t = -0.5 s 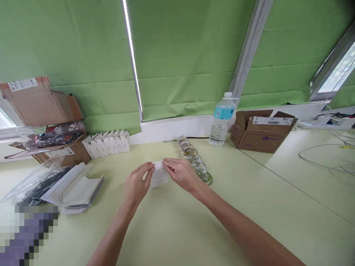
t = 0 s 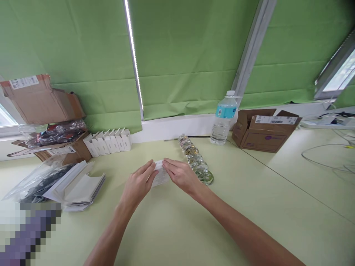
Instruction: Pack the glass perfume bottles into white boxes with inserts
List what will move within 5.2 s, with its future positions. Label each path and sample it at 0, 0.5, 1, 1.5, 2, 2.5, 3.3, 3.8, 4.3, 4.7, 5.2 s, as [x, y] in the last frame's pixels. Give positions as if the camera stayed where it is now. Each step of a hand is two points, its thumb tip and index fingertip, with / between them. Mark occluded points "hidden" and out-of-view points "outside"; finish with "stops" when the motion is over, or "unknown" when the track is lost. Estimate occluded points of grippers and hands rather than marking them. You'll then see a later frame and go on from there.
white perfume box with red picture: [160, 174] [161, 172] [156, 177] [155, 177] [155, 178] [153, 176] [153, 177] [154, 171] [147, 149] [145, 144] [146, 144]
left hand: [155, 172]/[158, 167] [155, 171]/[158, 166] [150, 171]/[153, 167] [151, 172]/[155, 168] [152, 176]/[157, 169] [152, 175]/[152, 164] [152, 179]/[151, 169] [140, 169]/[142, 171] [142, 171]/[143, 174] [143, 170]/[144, 173] [141, 168]/[142, 170]
right hand: [166, 168]/[161, 165] [168, 166]/[164, 158] [164, 173]/[161, 170] [163, 175]/[161, 173] [163, 171]/[162, 173] [162, 173]/[162, 166] [158, 184]/[158, 175] [158, 175]/[158, 168] [150, 152]/[153, 147] [150, 148]/[153, 145] [152, 183]/[152, 188]

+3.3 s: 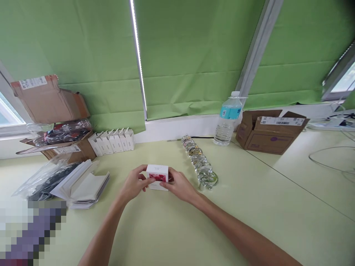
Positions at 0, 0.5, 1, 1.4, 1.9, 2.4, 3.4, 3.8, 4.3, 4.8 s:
white perfume box with red picture: [158, 177] [157, 171] [150, 149] [149, 144] stops
white perfume box with green picture: [130, 140] [130, 140] [130, 140] [130, 140] [130, 140] [130, 140] [156, 183] [161, 169] [159, 166] [159, 166]
left hand: [156, 179]/[155, 169] [144, 168]/[146, 171] [145, 171]/[146, 173] [147, 170]/[147, 173] [145, 168]/[146, 170] [135, 152]/[135, 146] [139, 177]/[143, 177] [121, 169]/[122, 168] [87, 175]/[86, 171] [86, 178]/[87, 179]
right hand: [162, 184]/[162, 175] [162, 175]/[162, 168] [154, 152]/[156, 147] [154, 148]/[156, 145] [156, 183]/[156, 187] [160, 191]/[159, 195] [161, 188]/[162, 172] [168, 178]/[167, 170] [172, 187]/[176, 186] [170, 193]/[175, 197]

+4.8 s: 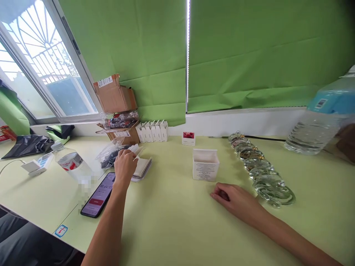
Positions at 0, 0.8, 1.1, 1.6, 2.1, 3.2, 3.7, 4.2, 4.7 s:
white perfume box with green picture: [205, 166] [205, 166] [205, 166] [205, 166] [205, 166] [213, 170] [214, 175] [214, 173] [217, 174]
white folded cardboard insert: [133, 153] [172, 168] [197, 189] [208, 186] [212, 189] [233, 131] [214, 144] [217, 149] [217, 151]
left hand: [136, 159]/[136, 160] [159, 157]/[157, 154] [182, 176]/[186, 170] [206, 202]/[214, 185] [224, 232]/[218, 191] [207, 168]/[205, 157] [208, 169]/[202, 158] [209, 169]/[198, 158] [206, 169]/[202, 162]
right hand: [214, 194]/[220, 200] [209, 205]/[199, 191] [213, 196]/[197, 181] [223, 189]/[207, 183] [226, 188]/[210, 185] [249, 133]/[238, 133] [227, 145]/[219, 141] [229, 152]/[219, 146] [228, 152]/[220, 146]

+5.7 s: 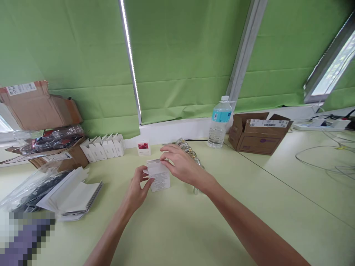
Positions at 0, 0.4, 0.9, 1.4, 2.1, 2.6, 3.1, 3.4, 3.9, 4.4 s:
white perfume box with green picture: [160, 180] [160, 179] [160, 179] [150, 170] stops
white folded cardboard insert: [157, 167] [157, 168] [156, 168] [148, 159] stops
round glass perfume bottle: [202, 185] [202, 185] [202, 185] [202, 185] [202, 183] [184, 180] [164, 186] stops
left hand: [153, 179]/[149, 170] [153, 179]/[149, 167] [155, 182]/[146, 164] [149, 180]/[146, 171] [148, 174]/[139, 161] [166, 190]/[163, 178] [165, 191]/[164, 186] stops
right hand: [165, 161]/[162, 166] [164, 165]/[163, 170] [163, 169]/[165, 175] [191, 155]/[189, 159] [208, 185]/[205, 181] [190, 183]/[185, 174] [201, 181]/[197, 182] [209, 194]/[205, 192] [194, 180]/[190, 182] [166, 178]/[162, 181]

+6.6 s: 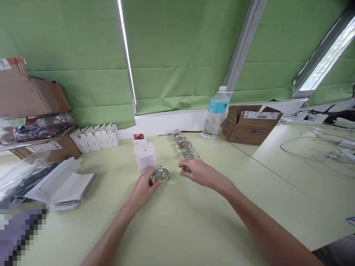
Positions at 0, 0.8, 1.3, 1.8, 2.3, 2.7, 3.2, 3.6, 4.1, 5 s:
white perfume box with green picture: [146, 159] [146, 159] [146, 159] [147, 160] [155, 169] stops
white folded cardboard insert: [145, 151] [145, 151] [145, 151] [146, 152] [147, 156] [149, 159] [151, 163] [152, 162] [152, 162] [156, 160]
round glass perfume bottle: [160, 175] [160, 177] [161, 174] [161, 176] [159, 150] [155, 153] [154, 158] hidden hidden hidden
small clear perfume cap: hidden [160, 167] [161, 168] [161, 167] [173, 141] [164, 146] hidden hidden hidden hidden
left hand: [162, 181]/[161, 174] [162, 181]/[162, 173] [160, 177]/[156, 170] [142, 161]/[139, 151] [147, 167]/[151, 162] [148, 168]/[151, 163] [150, 168]/[148, 155] [150, 168]/[148, 155] [150, 168]/[146, 153] [148, 164]/[151, 160]
right hand: [183, 174]/[183, 174] [160, 170]/[157, 171] [160, 178]/[161, 171] [160, 179]/[165, 176] [164, 153]/[162, 148] [159, 157]/[159, 153] [157, 162]/[156, 159] [157, 159]/[155, 163] [160, 164]/[155, 165] [167, 157]/[165, 147]

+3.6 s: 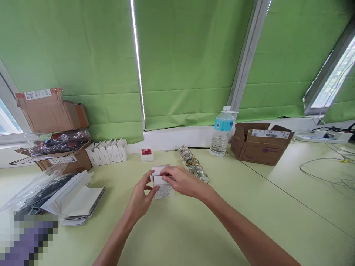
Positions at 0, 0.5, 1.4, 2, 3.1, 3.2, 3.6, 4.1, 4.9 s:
left hand: [158, 186]/[155, 171] [158, 185]/[154, 170] [156, 181]/[158, 177] [155, 183]/[154, 174] [156, 182]/[159, 176] [156, 182]/[158, 176] [159, 187]/[160, 179] [159, 186]/[154, 172] [161, 189]/[156, 175]
right hand: [164, 177]/[162, 180] [167, 183]/[162, 182] [174, 174]/[172, 165] [173, 175]/[167, 171] [171, 177]/[166, 174] [171, 178]/[166, 174] [172, 181]/[166, 174] [172, 181]/[169, 172] [165, 192]/[165, 182]

